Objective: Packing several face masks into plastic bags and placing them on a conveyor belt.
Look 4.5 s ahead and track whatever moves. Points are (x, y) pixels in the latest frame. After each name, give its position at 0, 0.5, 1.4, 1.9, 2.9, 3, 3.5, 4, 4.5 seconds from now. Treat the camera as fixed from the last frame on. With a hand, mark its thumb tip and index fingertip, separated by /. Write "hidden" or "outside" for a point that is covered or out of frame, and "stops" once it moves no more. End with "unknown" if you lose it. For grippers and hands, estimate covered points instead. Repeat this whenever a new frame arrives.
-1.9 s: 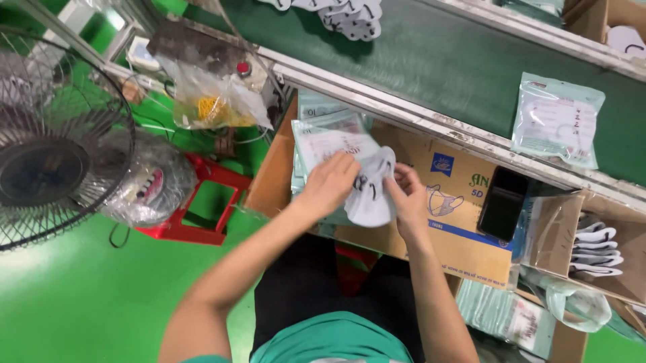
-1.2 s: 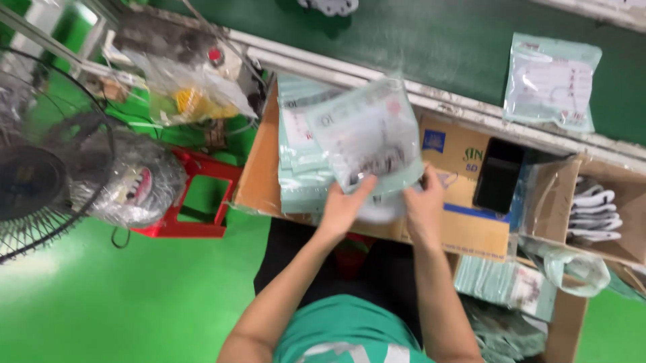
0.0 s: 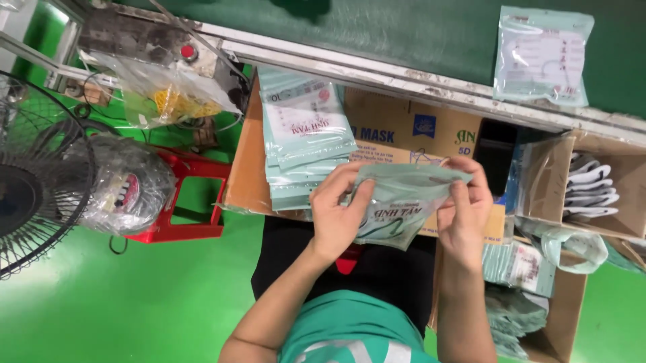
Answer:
stack of grey face masks: (396, 212) (398, 216) (565, 94) stops
mint green plastic bag: (404, 202) (401, 206) (585, 92) stops
stack of grey face masks: hidden hidden outside (320, 118) (432, 159) (423, 154) (352, 159) (382, 163) (362, 149)
mint green plastic bag: (305, 116) (305, 116) (305, 116) (305, 116) (305, 116) (307, 112) (307, 125) (379, 127) (361, 139)
left hand: (371, 183)/(369, 177) (378, 190)/(377, 186) (351, 183)/(346, 155) (340, 137)/(329, 93) (362, 173)/(366, 155) (334, 158)/(333, 147) (327, 160)/(330, 154) (353, 181)/(340, 164) (374, 189)/(371, 177)
right hand: (453, 180)/(457, 168) (438, 187)/(435, 181) (313, 28)/outside (378, 128)/(361, 102) (447, 164)/(446, 152) (440, 153)/(437, 151) (368, 151)/(365, 139) (404, 168)/(407, 169) (394, 186)/(386, 178)

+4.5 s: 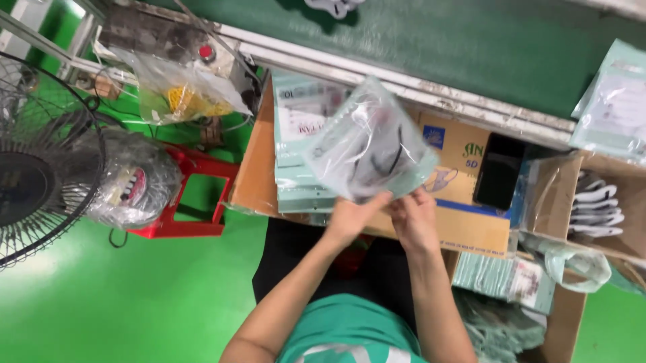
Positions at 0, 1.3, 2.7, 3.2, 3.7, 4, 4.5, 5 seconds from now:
stack of grey face masks: (373, 151) (403, 222) hidden hidden hidden hidden (624, 92) (624, 92)
mint green plastic bag: (370, 141) (408, 212) (613, 87) stops
stack of grey face masks: hidden hidden outside outside outside outside (322, 92) (447, 185)
left hand: (382, 192)/(379, 179) (384, 200)/(383, 194) unknown
right hand: (401, 189)/(393, 181) (443, 195)/(445, 191) (388, 193)/(386, 182) (392, 192)/(391, 188) (392, 126)/(388, 117) outside (378, 112)/(359, 86) (423, 212)/(473, 163)

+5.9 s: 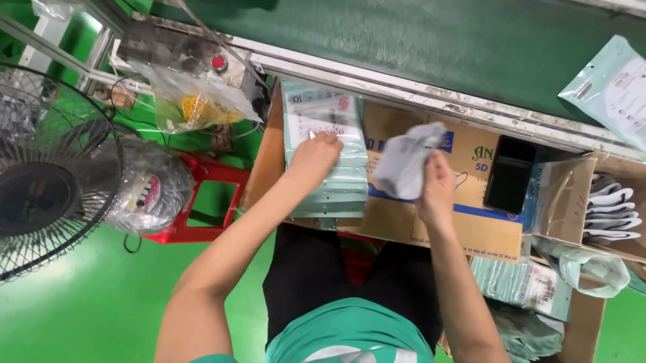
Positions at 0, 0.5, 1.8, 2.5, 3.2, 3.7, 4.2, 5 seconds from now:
stack of grey face masks: (407, 161) (359, 158) (381, 162) (415, 218) (417, 232) (566, 139) (570, 84) (570, 84)
mint green plastic bag: (323, 123) (319, 119) (371, 138) (411, 214) (420, 223) (562, 134) (569, 80) (569, 80)
stack of grey face masks: hidden outside outside outside outside outside outside (435, 190)
left hand: (335, 157)/(334, 152) (324, 155)/(333, 145) (389, 177)/(370, 161) (429, 213)/(439, 202) (418, 208)/(414, 208) (392, 188)/(382, 151) (340, 178)/(336, 154) (426, 209)/(425, 170)
right hand: (429, 157)/(420, 148) (377, 154)/(371, 147) (413, 204)/(411, 190) (429, 223)/(439, 209) (456, 212)/(459, 216) (558, 151)/(571, 150) (326, 3)/outside (433, 200)/(454, 157)

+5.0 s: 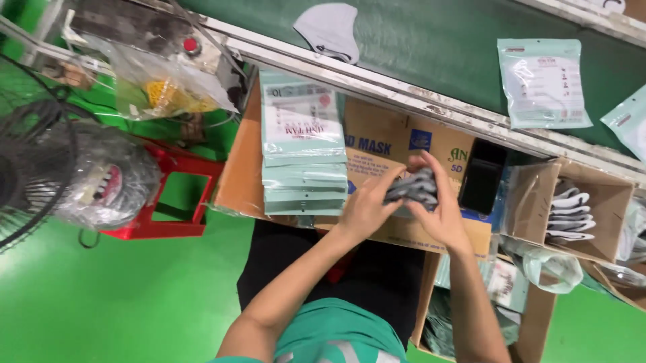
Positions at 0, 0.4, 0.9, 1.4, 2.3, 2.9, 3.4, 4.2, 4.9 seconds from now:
stack of grey face masks: (412, 189) (367, 206) (384, 174) (418, 199) (340, 176) (406, 180) (399, 166) (461, 239) (444, 251)
single grey face mask: (329, 32) (313, 24) (395, 158) hidden hidden hidden hidden hidden hidden
mint green plastic bag: (301, 116) (301, 116) (301, 116) (301, 116) (302, 132) (386, 145) (376, 153) (425, 220) (417, 233)
left hand: (403, 206)/(402, 168) (345, 199)/(346, 178) (365, 188)/(372, 169) (389, 204)/(400, 178) (313, 170)/(324, 159) (360, 188)/(335, 160) (383, 204)/(374, 183) (389, 199)/(388, 197) (414, 220)/(411, 218)
right hand: (409, 197)/(431, 155) (348, 54)/(333, 30) (430, 186)/(419, 151) (401, 216)/(438, 174) (358, 162)/(364, 148) (414, 183)/(417, 188) (401, 197)/(397, 190) (466, 217)/(478, 204) (422, 220)/(421, 211)

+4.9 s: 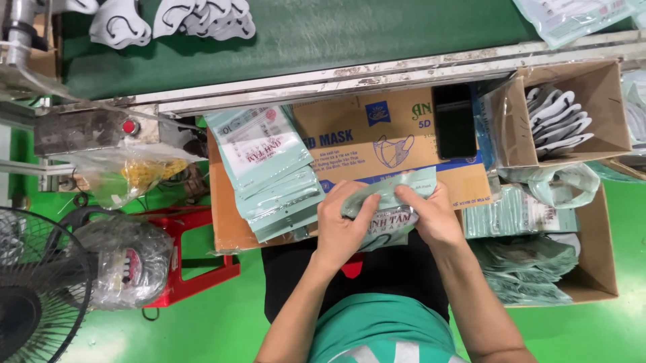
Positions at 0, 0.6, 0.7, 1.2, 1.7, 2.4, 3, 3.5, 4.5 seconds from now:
stack of grey face masks: (386, 222) (469, 132) (601, 50) hidden hidden hidden hidden hidden hidden
mint green plastic bag: (389, 207) (485, 121) (625, 41) hidden hidden outside stops
stack of grey face masks: (558, 121) (558, 121) (558, 121) (548, 127) (566, 142) (430, 159) (381, 157) (413, 163) (398, 157)
left hand: (375, 197)/(374, 195) (404, 178)/(388, 132) (404, 174)/(399, 132) (401, 205)/(405, 185) (411, 217)/(414, 200) (408, 171)/(400, 148) (355, 183)/(339, 137) (415, 176)/(375, 125) (353, 184)/(349, 179)
right hand: (400, 190)/(397, 182) (532, 118)/(540, 119) outside (558, 150)/(527, 113) (581, 154)/(577, 129) (467, 181)/(510, 114) (397, 184)/(441, 111) (397, 185)/(419, 133) (432, 158)/(424, 160)

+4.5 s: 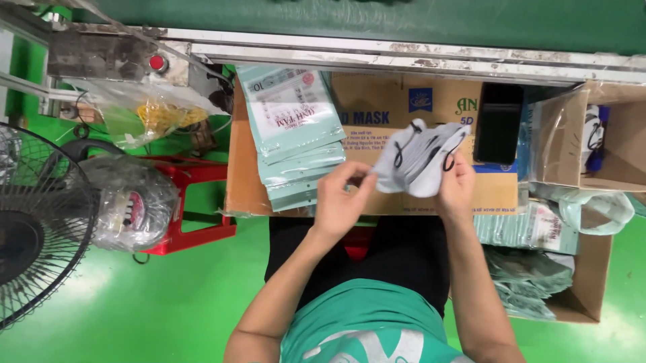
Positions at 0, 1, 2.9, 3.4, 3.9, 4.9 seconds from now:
stack of grey face masks: (422, 158) (428, 167) hidden hidden (356, 147) (415, 125)
mint green plastic bag: (289, 109) (289, 109) hidden hidden (290, 90) (412, 123)
left hand: (372, 178)/(370, 172) (392, 186)/(393, 145) unknown
right hand: (454, 165)/(444, 165) (443, 176)/(446, 163) (322, 117)/(314, 104) (331, 116)/(325, 101) (367, 152)/(366, 135) (425, 167)/(419, 159)

